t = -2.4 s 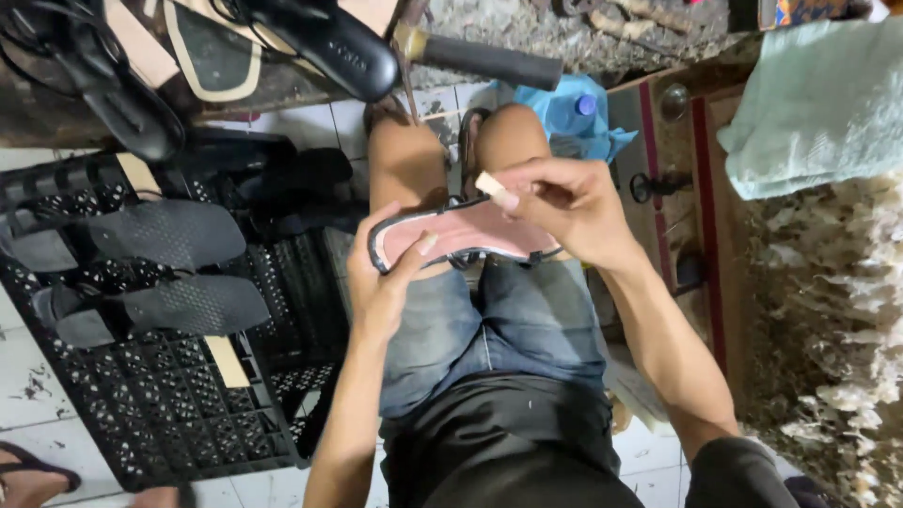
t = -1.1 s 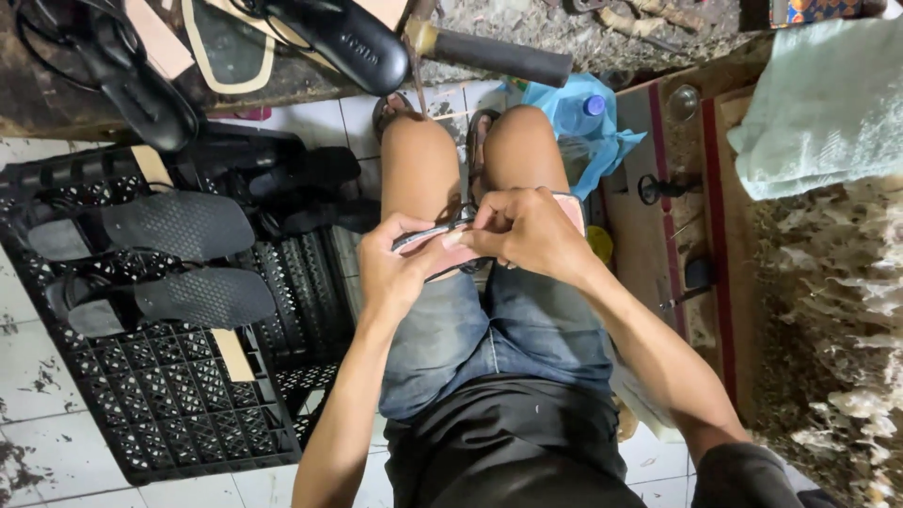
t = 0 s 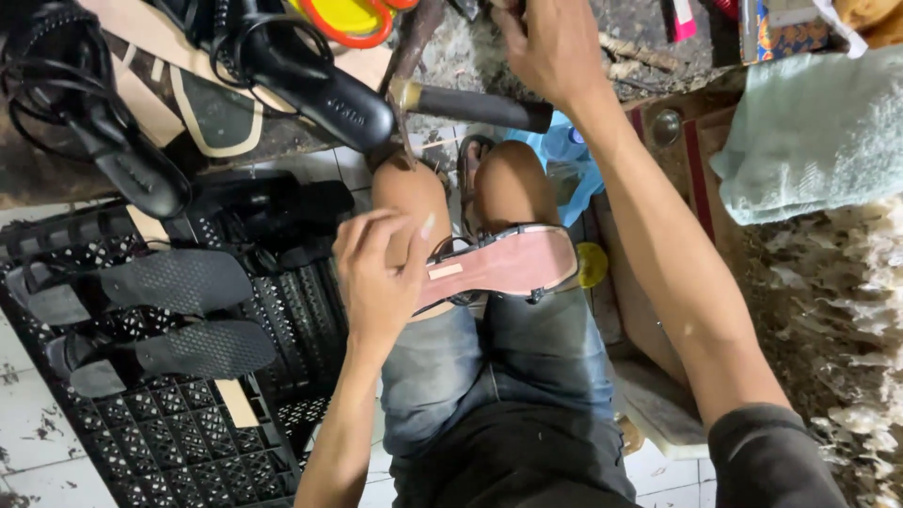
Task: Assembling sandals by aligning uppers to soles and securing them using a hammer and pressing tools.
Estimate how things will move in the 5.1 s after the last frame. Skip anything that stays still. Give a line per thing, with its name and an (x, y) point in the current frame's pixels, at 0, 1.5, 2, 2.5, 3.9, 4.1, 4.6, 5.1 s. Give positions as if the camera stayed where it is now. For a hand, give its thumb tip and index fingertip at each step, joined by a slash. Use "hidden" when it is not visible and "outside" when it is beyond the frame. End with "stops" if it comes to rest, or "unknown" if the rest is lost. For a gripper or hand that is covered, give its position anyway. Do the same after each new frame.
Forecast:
small beige strip: hidden (545, 87) (544, 91) (579, 79) (465, 306) (464, 305) (466, 299) (467, 293)
small beige strip: hidden (545, 81) (552, 75) (506, 30) hidden hidden hidden hidden
left hand: (421, 226)/(412, 220) (568, 119)/(550, 76) (535, 111)/(546, 69) (489, 34)/(496, 15) (439, 290)/(424, 272) (435, 293)/(424, 273) (454, 298)/(418, 271) (456, 294)/(421, 266)
right hand: (510, 1)/(515, 8) (549, 84)/(544, 87) (551, 94)/(542, 100) (604, 88)/(596, 102) (483, 303)/(482, 298) (478, 307)/(481, 303) (480, 299)/(478, 297) (480, 286)/(501, 275)

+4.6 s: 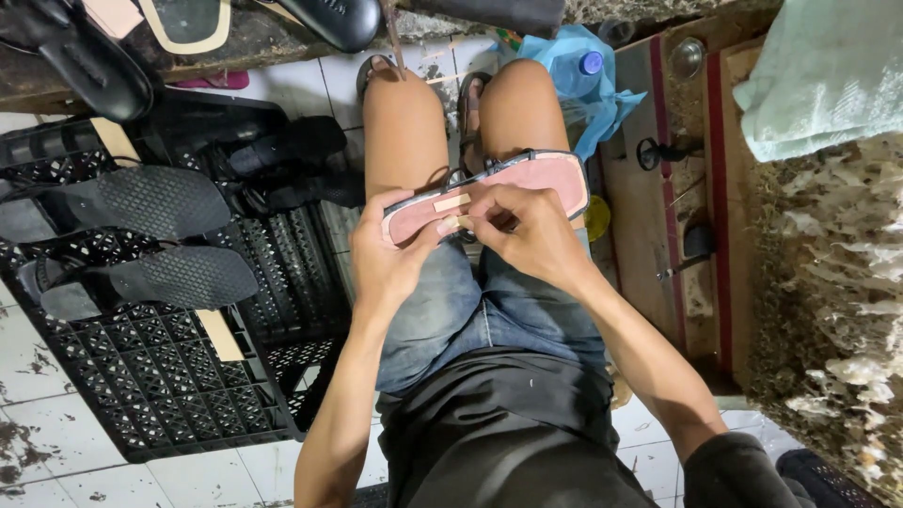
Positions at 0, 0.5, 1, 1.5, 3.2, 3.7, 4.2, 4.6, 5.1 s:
black strappy sandal upper with pink underside: (484, 195) (485, 190) (489, 190) (525, 241) outside (736, 270) (576, 290) (554, 310) (537, 341)
black outsole with block heel: hidden hidden hidden hidden outside (732, 373) (584, 362) (561, 364) (579, 375)
small beige strip: (451, 202) (452, 197) (455, 198) (526, 246) outside hidden hidden hidden hidden
small beige strip: (457, 223) (459, 218) (461, 218) (512, 258) outside hidden hidden hidden hidden
left hand: (444, 222)/(406, 194) (447, 218)/(410, 186) (448, 220)/(411, 188) (481, 255)/(448, 204) outside (757, 201)/(739, 186) (550, 219)/(580, 200) (546, 254)/(580, 227) (534, 283)/(560, 262)
right hand: (471, 221)/(469, 217) (472, 211)/(496, 199) (477, 215)/(502, 198) (529, 248)/(538, 230) outside (747, 320)/(747, 302) (598, 345)/(620, 285) (572, 342)/(597, 273) (582, 358)/(613, 279)

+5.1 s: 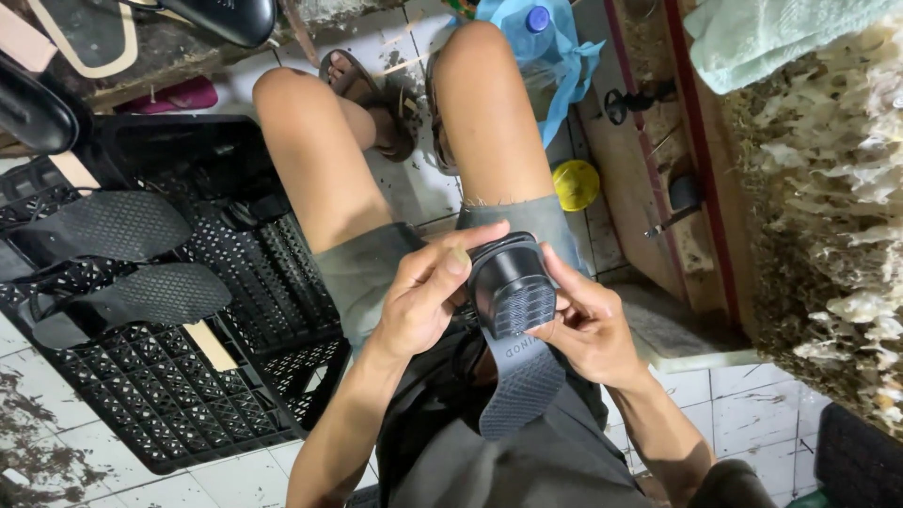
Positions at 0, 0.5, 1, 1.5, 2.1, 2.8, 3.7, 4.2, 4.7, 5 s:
black strappy sandal upper with pink underside: (473, 313) (476, 315) (477, 316) (472, 323) (488, 283) (504, 243) (511, 259) (505, 251) (509, 257) (498, 249)
black outsole with block heel: (518, 343) (522, 341) (534, 348) (523, 358) (486, 387) (525, 284) (534, 287) (527, 278) (528, 284) (523, 267)
left hand: (461, 254)/(489, 229) (461, 261)/(492, 235) (535, 355)/(508, 230) (523, 339)/(504, 254) (497, 378)/(479, 300) (469, 351)/(439, 268) (488, 358)/(451, 290) (471, 311)/(457, 266) (486, 307)/(473, 293) (491, 305)/(479, 294)
right hand: (524, 325)/(541, 239) (535, 327)/(554, 245) (537, 331)/(557, 253) (523, 345)/(542, 272) (496, 373)/(503, 313) (583, 281)/(565, 272) (502, 288)/(513, 279) (484, 286)/(512, 286) (525, 286)/(540, 282) (517, 266)/(532, 267)

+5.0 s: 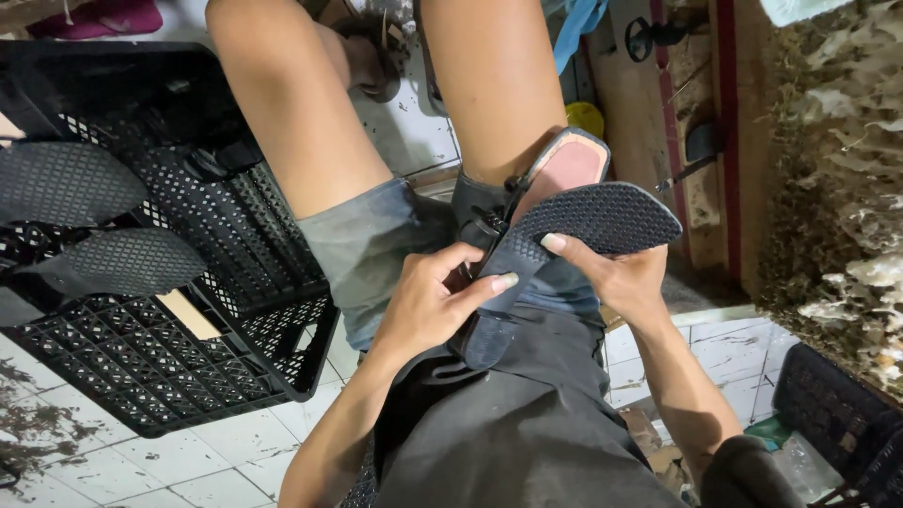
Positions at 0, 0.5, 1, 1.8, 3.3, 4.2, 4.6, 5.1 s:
black strappy sandal upper with pink underside: (515, 219) (517, 216) (507, 248) (492, 257) (487, 325) (470, 322) (442, 312) (426, 300)
black outsole with block heel: (543, 240) (540, 235) (539, 265) (518, 279) (486, 331) (473, 325) (444, 317) (428, 303)
left hand: (506, 283)/(491, 269) (511, 266)/(477, 288) (516, 294)/(488, 248) (502, 294)/(474, 267) (443, 307)/(431, 320) (448, 289)/(424, 244) (408, 259)/(414, 266) (396, 270)/(382, 286)
right hand: (537, 240)/(555, 241) (550, 235)/(567, 226) (572, 241)/(579, 218) (555, 264)/(565, 238) (545, 293)/(571, 276) (536, 255)/(563, 254) (474, 218)/(471, 189) (444, 233)/(444, 191)

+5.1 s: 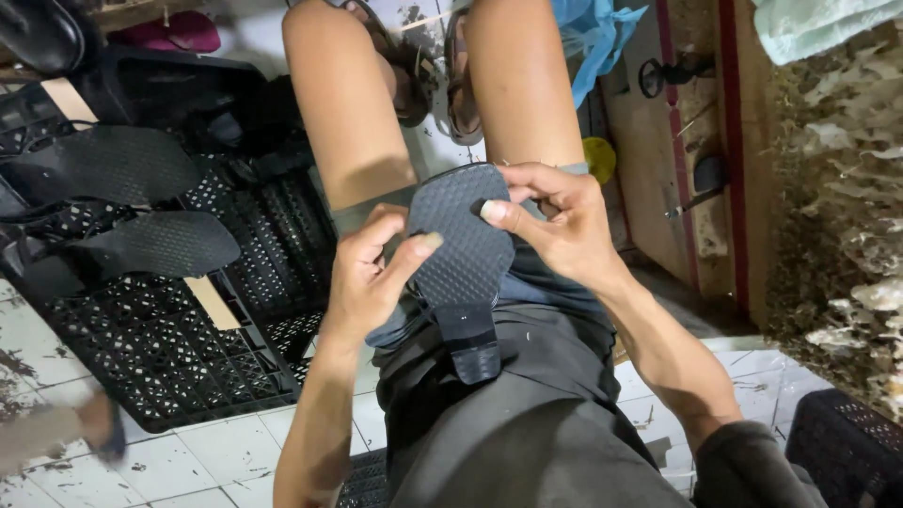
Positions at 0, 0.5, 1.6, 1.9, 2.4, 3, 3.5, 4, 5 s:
black strappy sandal upper with pink underside: (459, 268) (445, 265) (446, 264) (451, 258) (438, 221) (449, 194) (455, 193) (454, 188) (462, 196)
black outsole with block heel: (460, 271) (446, 268) (447, 264) (452, 258) (438, 237) (452, 213) (461, 211) (461, 202) (464, 212)
left hand: (434, 237)/(419, 253) (410, 235)/(403, 257) (435, 261)/(422, 271) (442, 279)/(434, 252) (431, 258)/(398, 246) (447, 223)/(447, 184) (456, 200)/(454, 193) (469, 208)/(468, 196) (479, 216)/(475, 225)
right hand: (479, 208)/(482, 170) (456, 252)/(482, 252) (467, 264)/(473, 218) (464, 277)/(478, 210) (454, 223)/(437, 205) (473, 204)/(462, 205) (475, 200)/(474, 212) (502, 214)/(503, 183) (527, 234)/(536, 192)

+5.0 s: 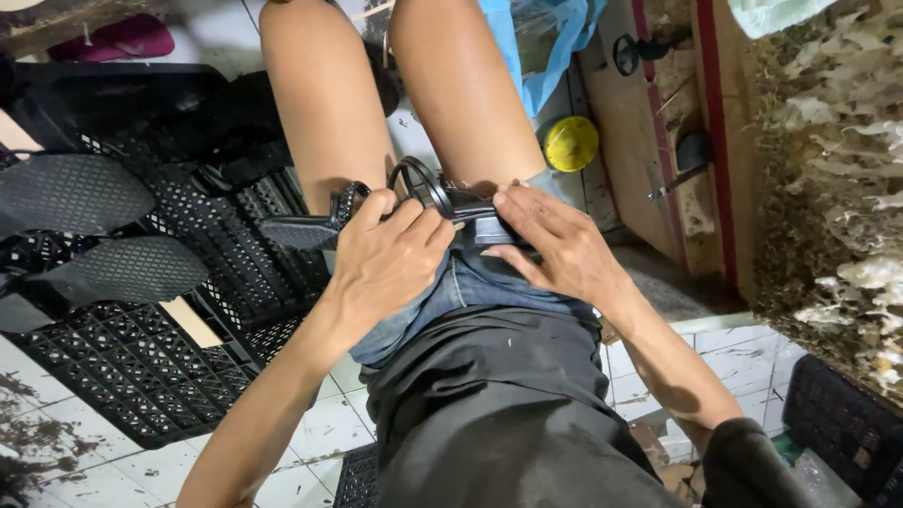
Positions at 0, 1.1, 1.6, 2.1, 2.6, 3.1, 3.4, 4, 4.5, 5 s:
black strappy sandal upper with pink underside: (416, 209) (399, 213) (467, 121) (483, 133) (434, 171) (448, 201) (430, 225) (449, 274) (374, 279) (383, 225)
black outsole with block heel: (420, 226) (400, 230) (507, 126) (522, 134) (438, 167) (449, 196) (428, 222) (450, 271) (391, 259) (406, 219)
left hand: (436, 228)/(434, 237) (430, 232)/(432, 234) (520, 311)/(430, 235) (490, 294)/(443, 245) (415, 268)/(407, 308) (414, 275)/(376, 262) (405, 265)/(395, 286) (438, 289)/(407, 311) (376, 280)/(343, 147) (391, 215)/(359, 115)
right hand: (489, 244)/(494, 200) (461, 248)/(452, 211) (517, 245)/(496, 203) (520, 259)/(510, 216) (497, 319)/(491, 252) (474, 261)/(485, 285) (466, 282)/(474, 301) (469, 269)/(468, 261) (435, 178)/(468, 195) outside

